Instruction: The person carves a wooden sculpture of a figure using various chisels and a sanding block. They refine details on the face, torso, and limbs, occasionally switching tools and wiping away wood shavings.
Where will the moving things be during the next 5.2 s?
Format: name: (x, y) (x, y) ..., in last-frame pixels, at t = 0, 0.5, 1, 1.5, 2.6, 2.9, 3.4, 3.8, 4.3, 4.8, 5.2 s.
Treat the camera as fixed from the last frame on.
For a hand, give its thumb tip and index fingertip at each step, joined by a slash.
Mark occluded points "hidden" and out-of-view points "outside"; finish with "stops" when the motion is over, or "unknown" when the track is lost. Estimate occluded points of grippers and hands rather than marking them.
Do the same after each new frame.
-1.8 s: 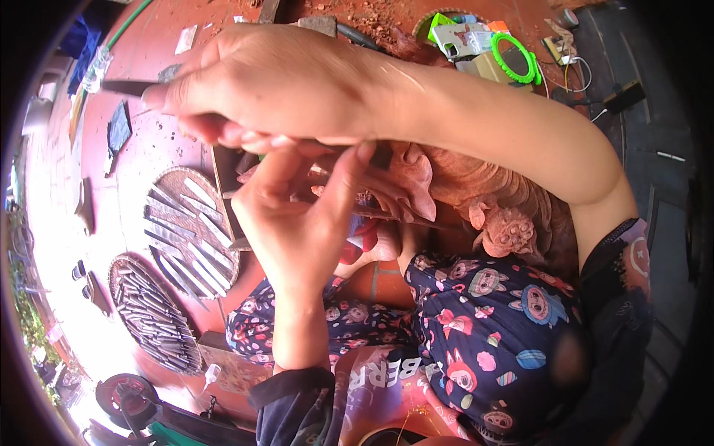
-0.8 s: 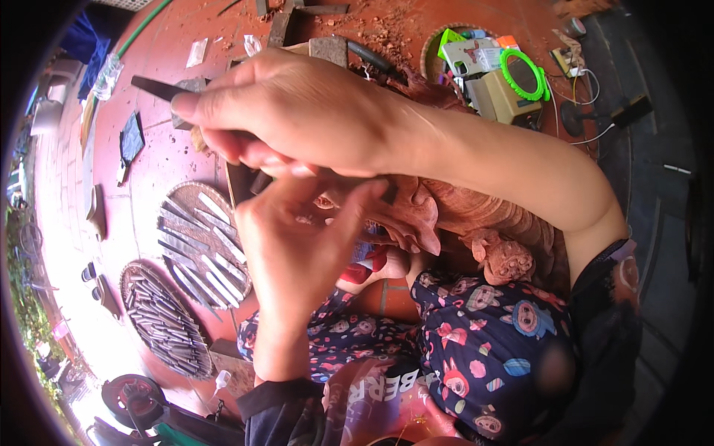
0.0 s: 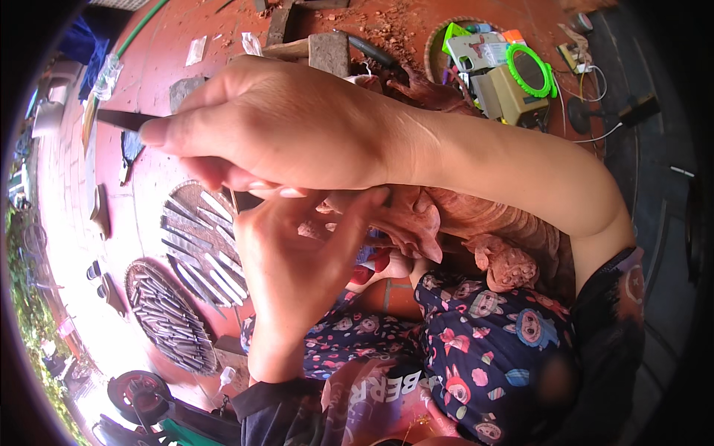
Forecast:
long narrow steel scraper blade: (139, 123) (123, 104) (131, 122) (154, 162) (366, 242) (474, 44) (368, 59) (327, 60) (325, 53) (317, 58) (354, 74)
left hand: (365, 193)/(348, 181) (344, 171)/(329, 166) (340, 172)/(328, 170) (354, 193)/(337, 185) (428, 305)/(423, 284) (459, 304)/(468, 292) (449, 301)/(457, 291) (494, 312)/(498, 277) (537, 179)/(472, 71) (530, 161)/(428, 39) (548, 211)/(490, 97)
right hand: (159, 140)/(217, 186) (132, 133)/(199, 174) (108, 161)/(176, 182) (148, 195)/(224, 210) (322, 252)/(368, 265) outside/(428, 37) (400, 88)/(390, 130) (356, 153)/(344, 142) (353, 142)/(349, 123) (345, 143)/(345, 124) (369, 157)/(363, 144)

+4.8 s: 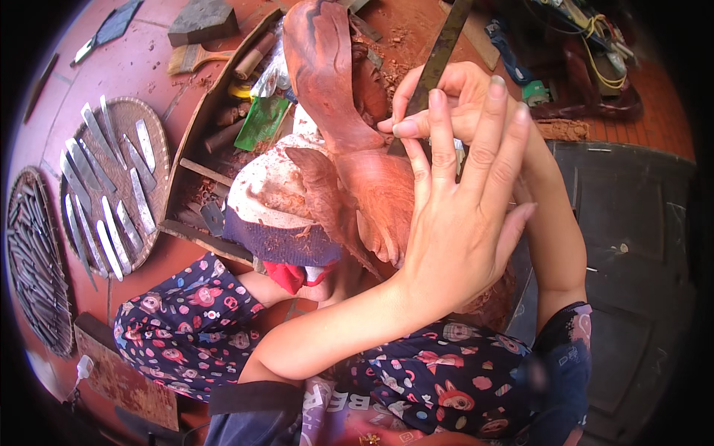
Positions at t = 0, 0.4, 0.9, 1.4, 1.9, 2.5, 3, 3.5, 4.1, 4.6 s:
long narrow steel scraper blade: (433, 69) (447, 99) (504, 73) outside outside outside outside (201, 63) (56, 206) (120, 209)
left hand: (519, 212)/(524, 117) (518, 249)/(539, 163) (435, 246)/(403, 205) (389, 154)/(366, 138) (375, 137)/(354, 136) (382, 143)/(352, 130) (373, 140)/(348, 139) (180, 170)/(193, 164) (82, 221)/(83, 226) (149, 223)/(145, 238)
right hand: (401, 140)/(401, 127) (411, 163)/(406, 151) (465, 84)/(451, 103) outside/(356, 33) outside/(308, 38) outside/(286, 19) outside/(300, 39) (527, 53)/(489, 44) (469, 137)/(455, 104) (472, 136)/(461, 99)

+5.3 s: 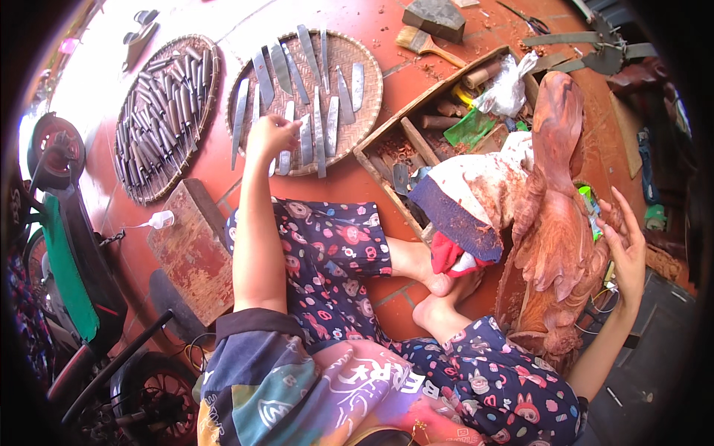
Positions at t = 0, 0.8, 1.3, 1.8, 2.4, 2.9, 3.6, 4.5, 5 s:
wide flat steel scraper blade: (306, 139) (286, 122) (555, 313) (647, 233) (628, 231) (629, 230) (626, 224) (627, 233) (622, 220)
left hand: (300, 122)/(292, 131) (286, 135)/(272, 140) (538, 331)/(531, 305) (596, 396)/(620, 367) (620, 358)/(638, 316) (622, 348)/(640, 305) (615, 347)/(634, 300) (615, 352)/(636, 296) (616, 346)/(637, 290)
right hand: (607, 225)/(613, 189) (621, 221)/(630, 186) (517, 343)/(525, 323) (612, 247)/(613, 234) (592, 243)/(593, 234) (595, 249)/(596, 242) (592, 247)/(593, 243) (589, 248)/(592, 241) (587, 235)/(595, 230)

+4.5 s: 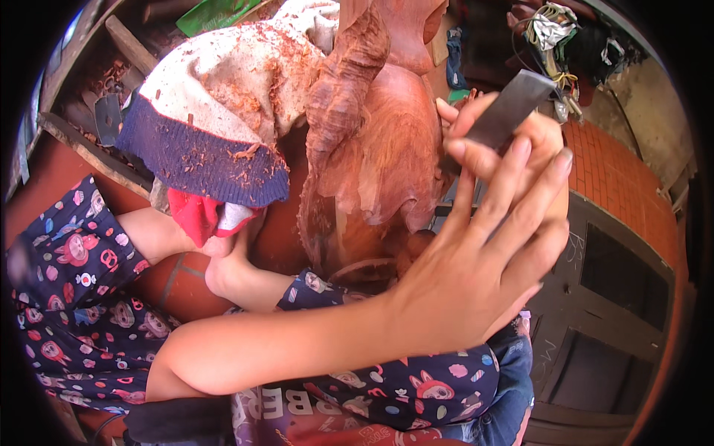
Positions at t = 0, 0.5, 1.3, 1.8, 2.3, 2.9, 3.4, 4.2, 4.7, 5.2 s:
wide flat steel scraper blade: (499, 120) (496, 104) (494, 108) (492, 102) (484, 98) (491, 94) (489, 87) (484, 90) (478, 96) (483, 103)
left hand: (529, 273)/(552, 211) (525, 264)/(547, 200) (523, 260)/(548, 195) (515, 267)/(544, 203) (510, 255)/(539, 191) (512, 257)/(544, 197) (509, 251)/(541, 197) (489, 245)/(540, 193) (492, 250)/(541, 198) (492, 260)/(542, 205)
right hand: (450, 141)/(457, 132) (448, 123)/(459, 116) (448, 129)/(456, 118) (451, 127)/(456, 117) (445, 124)/(452, 118) (445, 117)/(454, 113) (444, 123)/(450, 112) (445, 130)/(453, 116) (446, 136)/(450, 123) (447, 129)/(450, 119)

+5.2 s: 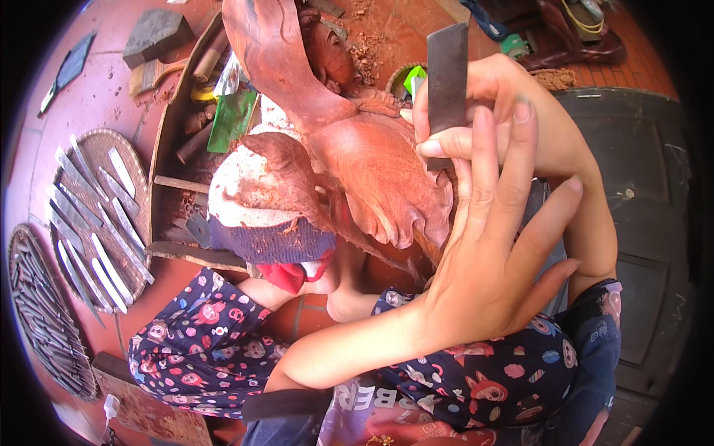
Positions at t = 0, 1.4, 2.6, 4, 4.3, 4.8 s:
wide flat steel scraper blade: (447, 95) (468, 102) (440, 97) (452, 82) (452, 87) (440, 77)
left hand: (549, 255)/(573, 177) (547, 256)/(564, 184) (549, 241)/(568, 176) (543, 224)/(556, 146) (539, 224)/(552, 144) (541, 217)/(551, 132)
right hand: (421, 151)/(426, 133) (440, 142)/(440, 141) (418, 164)/(421, 149) (432, 138)/(426, 130) (436, 145)/(429, 134) (419, 125)/(434, 118)

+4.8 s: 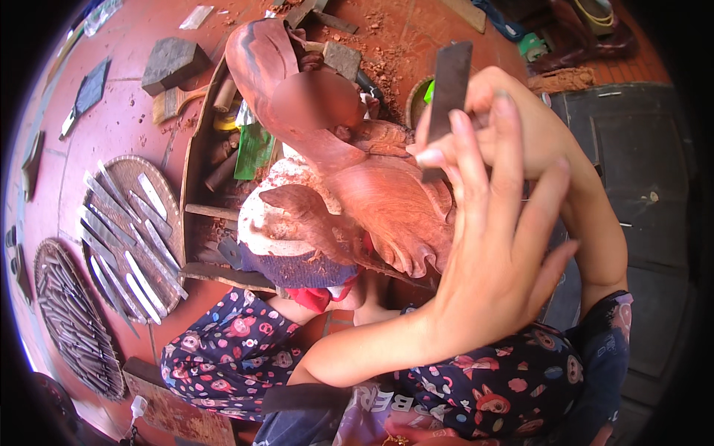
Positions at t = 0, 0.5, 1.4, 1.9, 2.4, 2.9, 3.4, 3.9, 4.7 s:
wide flat steel scraper blade: (446, 106) (442, 98) (391, 329) (495, 285) (552, 240) (501, 359) (385, 334) (83, 297) (114, 279)
left hand: (550, 245)/(558, 162) (549, 242)/(557, 157) (410, 342)/(390, 327) (394, 348)/(374, 310) (263, 275)/(266, 259) (348, 344)/(337, 321) (376, 357)/(366, 357) (103, 313)/(104, 303) (122, 286)/(122, 285)
right hand: (427, 159)/(443, 148) (420, 162)/(448, 130) (425, 355)/(430, 332) (486, 341)/(466, 332) (556, 277)/(529, 271) (495, 366)/(474, 365) (439, 368)/(424, 342) (495, 203)/(492, 185) (462, 208)/(452, 200)

